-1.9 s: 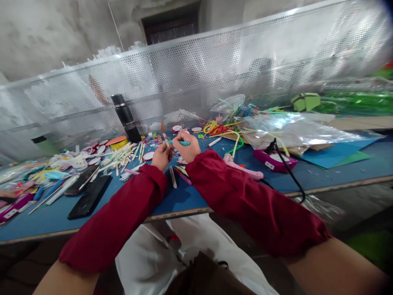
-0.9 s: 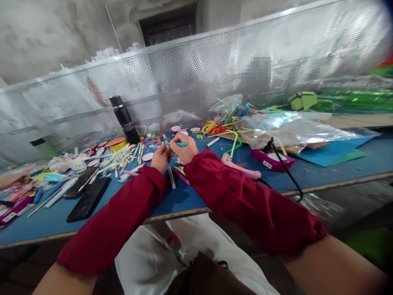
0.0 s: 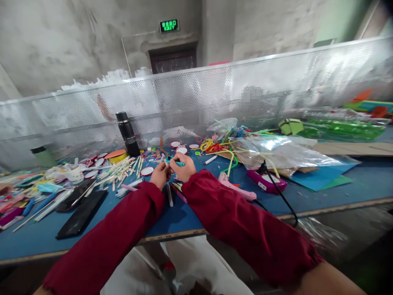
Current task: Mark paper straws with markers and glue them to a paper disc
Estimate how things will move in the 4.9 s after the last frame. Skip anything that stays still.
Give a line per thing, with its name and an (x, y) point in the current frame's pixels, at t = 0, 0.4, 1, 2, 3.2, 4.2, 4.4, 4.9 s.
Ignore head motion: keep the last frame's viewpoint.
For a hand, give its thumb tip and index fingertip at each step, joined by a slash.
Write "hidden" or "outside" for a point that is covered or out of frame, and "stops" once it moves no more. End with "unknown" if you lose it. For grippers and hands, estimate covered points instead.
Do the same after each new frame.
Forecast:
teal marker: (179, 164) (178, 165) (178, 166) (181, 162) (184, 156) (187, 162) stops
right hand: (172, 161)/(174, 165) (171, 162)/(173, 166) (171, 163)/(173, 166) (174, 158)/(176, 163) (177, 155)/(176, 154) (174, 159)/(177, 160) stops

